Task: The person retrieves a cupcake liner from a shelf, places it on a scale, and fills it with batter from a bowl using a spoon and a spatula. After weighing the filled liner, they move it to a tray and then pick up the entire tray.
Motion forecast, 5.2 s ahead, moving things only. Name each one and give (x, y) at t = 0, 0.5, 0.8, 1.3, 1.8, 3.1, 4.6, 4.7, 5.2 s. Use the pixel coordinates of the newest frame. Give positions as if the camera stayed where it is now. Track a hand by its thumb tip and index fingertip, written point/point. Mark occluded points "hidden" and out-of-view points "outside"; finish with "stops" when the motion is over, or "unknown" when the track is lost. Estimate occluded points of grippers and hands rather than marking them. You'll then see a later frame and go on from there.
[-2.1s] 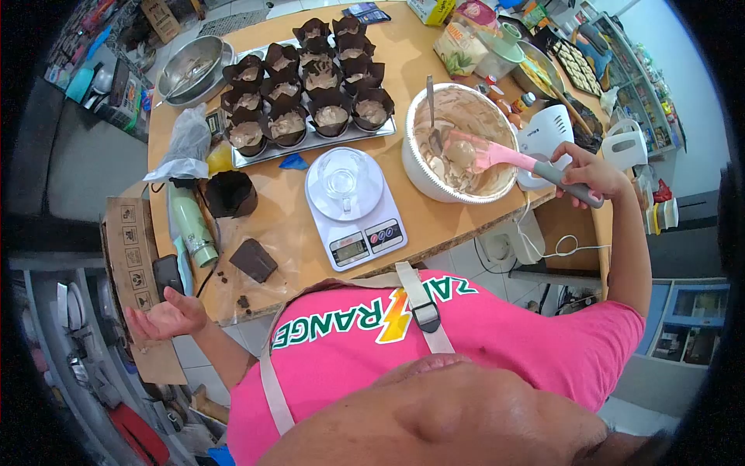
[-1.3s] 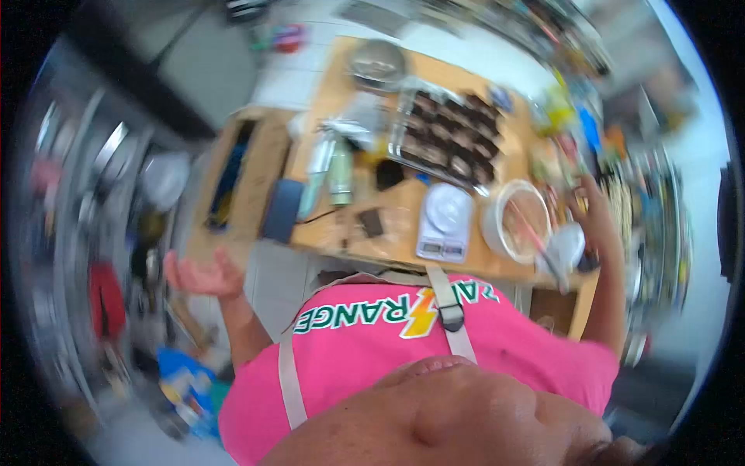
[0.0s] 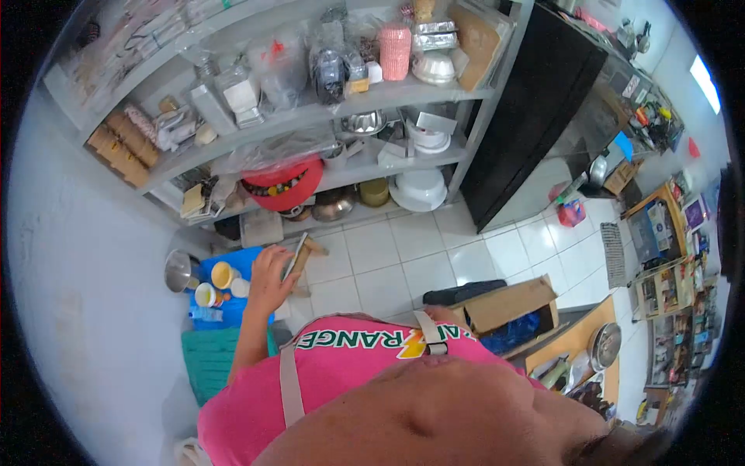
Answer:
pink patterned cupcake liner: hidden hidden hidden hidden hidden (384, 32) (381, 45) (384, 39) (396, 49)
clear plastic bag: hidden hidden hidden hidden hidden (422, 34) (426, 44) (427, 48) (426, 53)
left hand: (298, 270)/(290, 250) (339, 62)/(343, 48) (386, 20)/(385, 10) (392, 14)/(394, 2) (365, 13)/(370, 2) (372, 30)/(373, 26) (373, 40)/(378, 36) (377, 40)/(382, 37) (386, 45)/(384, 44)
right hand: (425, 316)/(426, 311) (418, 266)/(427, 264) (433, 236)/(440, 234) (464, 159)/(470, 156) (448, 108)/(449, 101) (452, 33)/(432, 32) (417, 37)/(412, 35) (414, 38)/(406, 35) (406, 48)/(404, 35)

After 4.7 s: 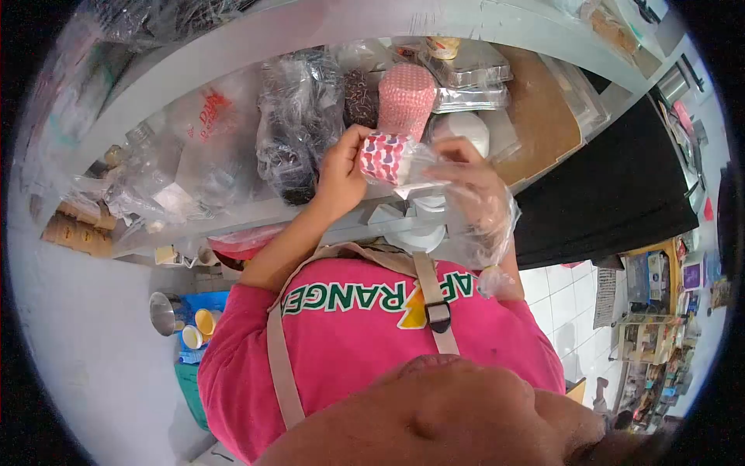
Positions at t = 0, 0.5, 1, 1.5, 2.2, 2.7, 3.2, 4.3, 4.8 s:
pink patterned cupcake liner: (384, 158) (405, 191) (537, 165) (475, 330) (355, 459) outside outside outside outside
clear plastic bag: (466, 204) (463, 220) (378, 91) hidden hidden hidden hidden hidden hidden
left hand: (371, 144)/(380, 139) (385, 167)/(382, 160) (310, 57)/(305, 52) (387, 35)/(397, 10) (337, 453)/(379, 460) outside outside outside outside
right hand: (447, 185)/(430, 160) (425, 195)/(427, 167) (547, 172)/(546, 175) (486, 322)/(509, 324) (367, 459)/outside outside outside outside outside

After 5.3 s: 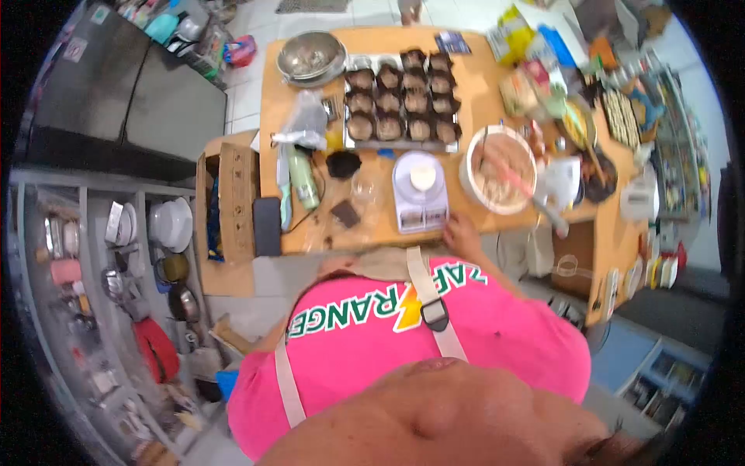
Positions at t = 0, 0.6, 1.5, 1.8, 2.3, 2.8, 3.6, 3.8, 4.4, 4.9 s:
left hand: (352, 262)/(352, 255) (412, 255)/(410, 251) (393, 236)/(391, 232) (382, 234)/(379, 231) (382, 249)/(378, 244) (396, 250)/(396, 241) (402, 230)/(395, 200) (398, 228)/(391, 196) (385, 220)/(370, 181) (390, 218)/(372, 184)

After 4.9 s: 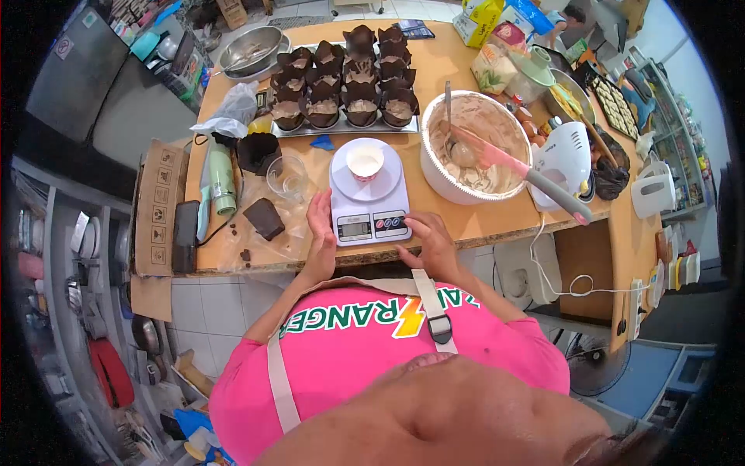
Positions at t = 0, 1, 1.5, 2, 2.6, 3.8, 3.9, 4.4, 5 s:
pink spatula with grey handle: (516, 167) (516, 167) (516, 167) (516, 167) (517, 168) (530, 125) (512, 119) (460, 142) (452, 136)
metal spoon: (448, 116) (448, 116) (448, 116) (448, 116) (448, 116) (387, 54) (352, 59) (296, 128) (314, 121)
left hand: (321, 224)/(307, 185) (324, 241)/(301, 191) (302, 239)/(276, 194) (325, 213)/(295, 165) (441, 126)/(443, 84) (342, 18)/(342, 13) (294, 29)/(293, 21) (238, 147)/(231, 143) (256, 145)/(246, 140)
right hand: (401, 244)/(408, 217) (409, 228)/(418, 213) (411, 214)/(409, 205) (476, 228)/(487, 223) (545, 189)/(557, 157) (578, 181)/(588, 164) (563, 179)/(574, 159) (506, 190)/(515, 173) (507, 186)/(515, 171)

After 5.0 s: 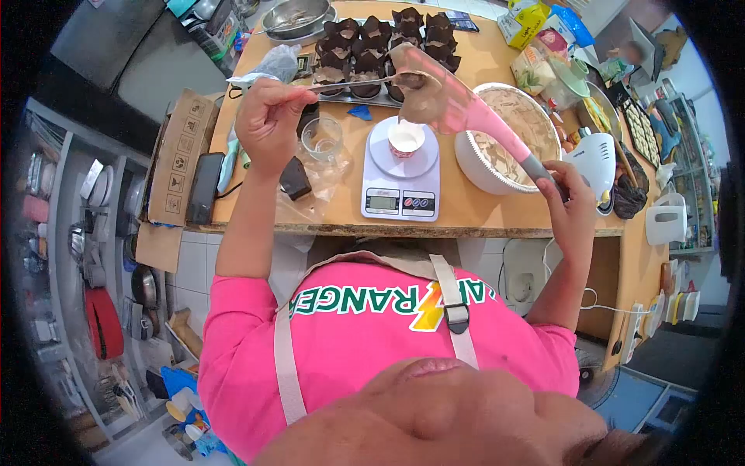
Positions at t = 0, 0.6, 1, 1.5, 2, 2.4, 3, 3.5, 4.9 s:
pink spatula with grey handle: (491, 125) (488, 119) (487, 120) (478, 121) (476, 121) (485, 116) (489, 116) (495, 112) (514, 123)
metal spoon: (367, 83) (377, 86) (381, 84) (381, 106) (376, 126) (373, 121) (374, 126) (369, 114) (375, 78)
left hand: (308, 94)/(301, 86) (331, 98)/(338, 89) (337, 96)/(346, 84) (342, 111)/(345, 105) (340, 129)/(339, 124) (337, 129)/(333, 125) (338, 135)/(336, 132) (333, 124)/(333, 117) (345, 104)/(358, 108)
right hand: (541, 176)/(549, 164) (537, 169)/(545, 158) (529, 175)/(542, 157) (521, 169)/(532, 152) (519, 170)/(531, 154) (526, 171)/(539, 154) (530, 173)/(545, 159) (532, 171)/(547, 159) (549, 188)/(563, 175)

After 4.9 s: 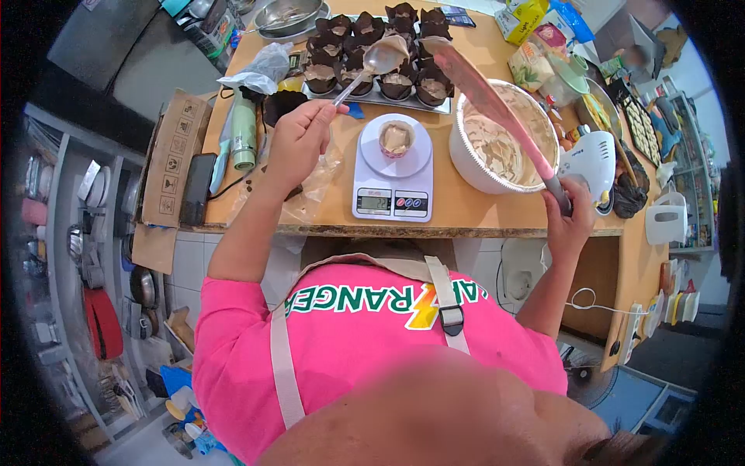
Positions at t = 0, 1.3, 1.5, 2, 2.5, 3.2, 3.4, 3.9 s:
pink spatula with grey handle: (510, 121) (556, 161) (562, 165) (577, 147) (561, 146) (551, 132) (517, 119) (505, 121)
metal spoon: (363, 76) (470, 109) (476, 107) (481, 118) (470, 115) (381, 85) (356, 88) (357, 98)
left hand: (331, 103)/(346, 107) (435, 106)/(453, 125) (436, 106)/(455, 124) (441, 114)/(461, 132) (428, 115)/(446, 135) (343, 98)/(343, 102) (321, 101)/(318, 101) (327, 113)/(318, 115)
right hand: (546, 189)/(561, 176) (589, 207)/(590, 192) (593, 212)/(596, 198) (590, 201)/(603, 189) (582, 194)/(590, 178) (597, 197)/(601, 174) (587, 173)/(577, 147) (579, 177)/(560, 140)

